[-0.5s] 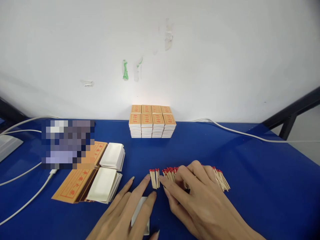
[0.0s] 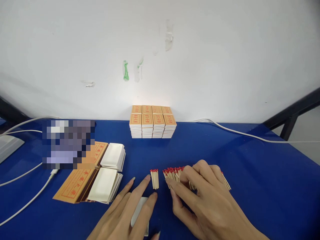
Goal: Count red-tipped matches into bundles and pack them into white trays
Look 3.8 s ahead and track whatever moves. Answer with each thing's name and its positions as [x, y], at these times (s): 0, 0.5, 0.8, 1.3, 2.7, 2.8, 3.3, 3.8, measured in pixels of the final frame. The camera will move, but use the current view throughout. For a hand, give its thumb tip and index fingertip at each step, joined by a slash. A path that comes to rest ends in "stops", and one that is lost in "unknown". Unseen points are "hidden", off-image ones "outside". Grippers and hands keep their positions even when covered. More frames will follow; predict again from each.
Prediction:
right hand: [174, 185]/[176, 192] [176, 185]/[179, 193] [175, 186]/[179, 195] [174, 190]/[176, 202] [176, 184]/[176, 191] [176, 185]/[176, 191] [174, 184]/[174, 189] [171, 186]/[170, 186]

